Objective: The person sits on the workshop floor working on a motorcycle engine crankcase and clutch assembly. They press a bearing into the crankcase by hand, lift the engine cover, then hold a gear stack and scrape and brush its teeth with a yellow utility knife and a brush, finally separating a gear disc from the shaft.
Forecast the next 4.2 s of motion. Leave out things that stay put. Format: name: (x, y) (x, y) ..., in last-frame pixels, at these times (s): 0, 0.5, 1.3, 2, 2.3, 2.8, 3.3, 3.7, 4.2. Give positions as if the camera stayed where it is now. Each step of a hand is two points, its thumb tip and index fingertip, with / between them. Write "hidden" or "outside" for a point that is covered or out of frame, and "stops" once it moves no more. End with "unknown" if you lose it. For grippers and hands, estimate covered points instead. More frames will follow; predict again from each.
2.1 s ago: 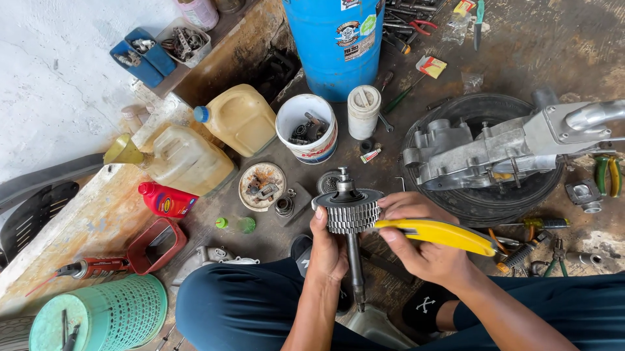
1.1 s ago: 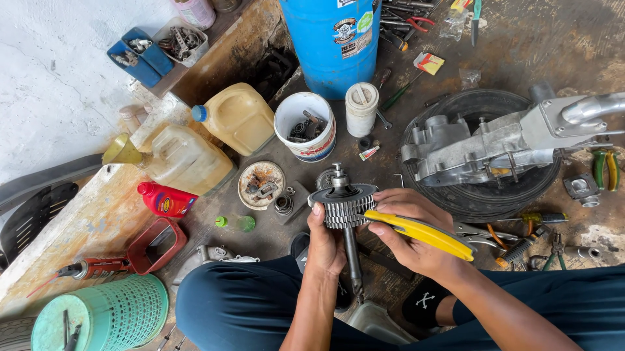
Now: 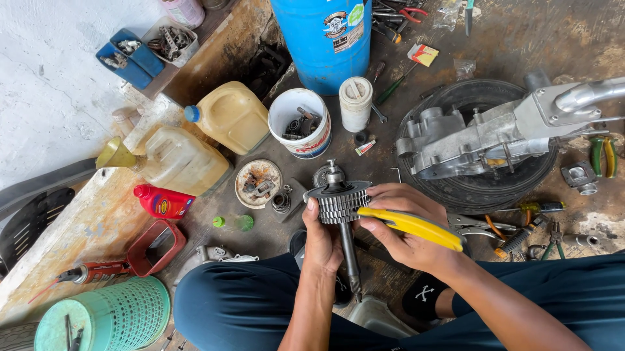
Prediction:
yellow utility knife: (411, 225) (412, 219) (348, 232) (315, 233) (310, 225) (354, 193) (377, 173) (372, 182) (356, 200)
left hand: (306, 196)/(339, 194) (310, 193)/(342, 189) (307, 205)/(304, 177) (318, 203)/(305, 183) (329, 202)/(306, 185) (331, 198)/(310, 182) (314, 197)/(305, 181) (300, 198)/(315, 177) (305, 200)/(315, 178)
right hand: (365, 220)/(372, 206) (371, 214)/(374, 205) (385, 207)/(389, 197) (359, 217)/(370, 203) (360, 216)/(370, 200) (378, 204)/(381, 198) (404, 187)/(394, 189) (402, 197)/(394, 194) (386, 217)/(384, 207)

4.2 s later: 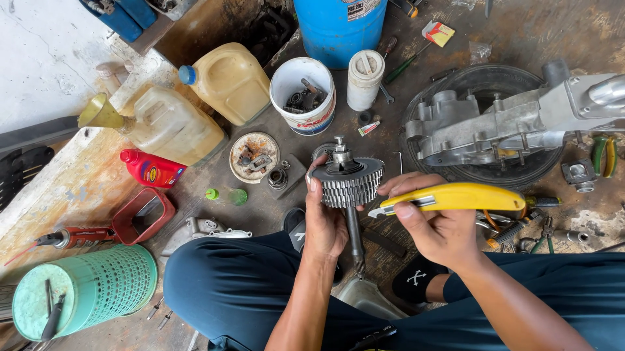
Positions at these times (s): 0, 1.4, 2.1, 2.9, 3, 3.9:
steel gear stack on shaft: (347, 183) (329, 176) (330, 171) (335, 176) stops
yellow utility knife: (451, 198) (369, 188) (378, 220) stops
wooden-handled wire brush: (385, 243) (385, 243) (370, 233) (380, 193) (383, 195) (385, 202)
left hand: (311, 179)/(322, 155) (285, 171)/(310, 153) (294, 174)/(306, 150) (313, 175)/(309, 160) (315, 177)/(309, 161) (317, 182)/(310, 162)
right hand: (401, 206)/(399, 194) (372, 191)/(383, 203) (377, 247)/(380, 227) (411, 202)/(406, 175) (411, 201)/(401, 175) (397, 207)/(387, 199)

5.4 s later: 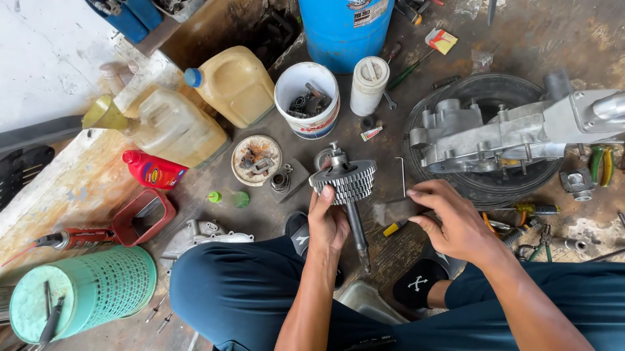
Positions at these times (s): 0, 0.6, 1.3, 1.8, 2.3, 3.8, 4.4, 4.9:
steel gear stack on shaft: (344, 182) (348, 183) (360, 188) stops
wooden-handled wire brush: (410, 208) (401, 219) (402, 219) (408, 220) (412, 221) (413, 212) (406, 200) (414, 218)
left hand: (327, 186)/(325, 163) (315, 180)/(326, 166) (330, 181)/(335, 169) (332, 179)/(334, 166) (324, 180)/(333, 163) (342, 182)/(347, 165) (347, 183)/(344, 164) (348, 184)/(343, 164)
right hand: (413, 213)/(409, 194) (400, 229)/(400, 205) (396, 228)/(399, 212) (404, 227)/(404, 211) (410, 228)/(407, 209) (414, 218)/(418, 201) (406, 206)/(409, 191) (406, 226)/(410, 212)

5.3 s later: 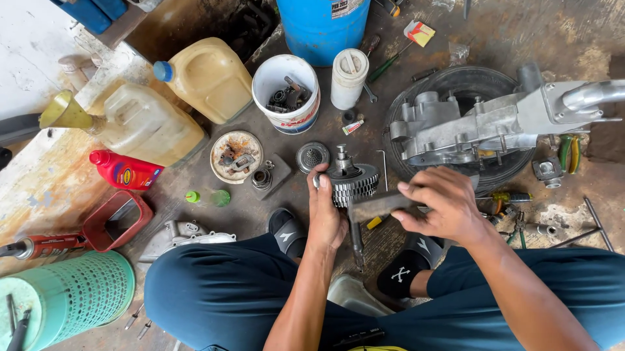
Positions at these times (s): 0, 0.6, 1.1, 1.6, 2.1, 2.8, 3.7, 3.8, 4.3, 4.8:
steel gear stack on shaft: (348, 185) (346, 184) (346, 184) (358, 194) (363, 203) (356, 197) (347, 194) (349, 195) (349, 192) (347, 189)
wooden-handled wire brush: (398, 200) (392, 203) (410, 186) (399, 187) (413, 200) (397, 199) (399, 217) (401, 207) (400, 205) (390, 198)
left hand: (321, 178)/(323, 163) (324, 173)/(321, 166) (323, 174)/(322, 166) (318, 180)/(331, 171) (319, 185)/(351, 171) (320, 181)/(342, 171) (310, 176)/(336, 171) (313, 176)/(342, 173) (320, 180)/(333, 166) (320, 180)/(326, 168)
right hand: (397, 211)/(398, 189) (387, 214)/(392, 198) (409, 198)/(412, 173) (368, 215)/(379, 179) (375, 224)/(387, 190) (393, 196)/(411, 187) (392, 221)/(413, 208) (394, 206)/(416, 196) (393, 203)/(416, 194) (384, 196)/(406, 187)

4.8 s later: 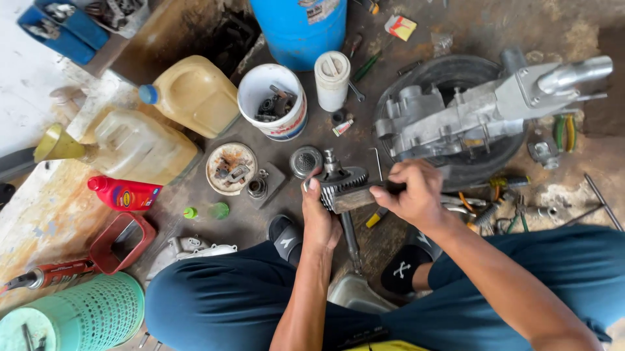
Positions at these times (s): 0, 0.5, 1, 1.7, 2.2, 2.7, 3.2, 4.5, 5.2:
steel gear stack on shaft: (339, 187) (340, 188) (341, 185) (350, 190) (357, 195) (348, 192) stops
wooden-handled wire brush: (377, 192) (390, 203) (386, 195) (400, 181) (420, 199) (398, 202) (393, 212) (395, 210) (402, 207)
left hand: (311, 180)/(317, 168) (316, 180)/(314, 167) (318, 179)/(313, 168) (306, 183)/(322, 169) (309, 184)/(349, 171) (305, 181)/(333, 165) (314, 186)/(327, 165) (314, 184)/(320, 167) (316, 190)/(317, 169)
right hand: (371, 191)/(392, 179) (383, 204)/(405, 192) (380, 196)/(403, 186) (364, 205)/(375, 180) (372, 211)/(382, 178) (416, 216)/(403, 179) (379, 219)/(407, 201) (375, 219)/(408, 200) (385, 218)/(415, 196)

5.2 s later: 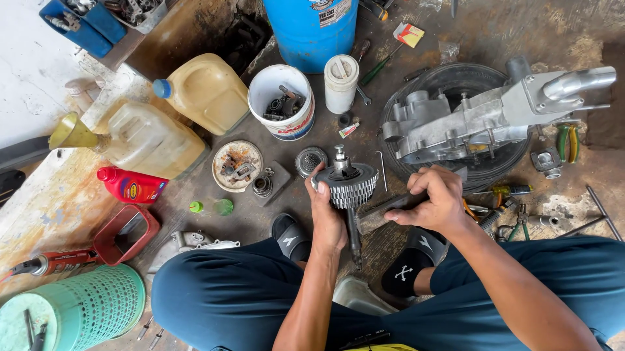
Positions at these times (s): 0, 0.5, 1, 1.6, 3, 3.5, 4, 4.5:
steel gear stack on shaft: (348, 185) (343, 182) (343, 182) (347, 184) (358, 204) (358, 204) (351, 193) (356, 192)
wooden-handled wire brush: (402, 204) (395, 201) (389, 192) (413, 160) (417, 208) (412, 212) (402, 200) (397, 188)
left hand: (318, 186)/(319, 166) (322, 183)/(315, 164) (324, 185)/(312, 165) (324, 185)/(316, 168) (317, 207)/(342, 168) (317, 202)/(351, 167) (314, 184)/(338, 167) (328, 182)/(338, 170)
right hand: (385, 214)/(414, 193) (380, 210)/(410, 191) (379, 201)/(408, 185) (402, 213)/(389, 153) (376, 225)/(387, 190) (379, 222)/(386, 188) (426, 201)/(402, 168) (400, 179)/(412, 176)

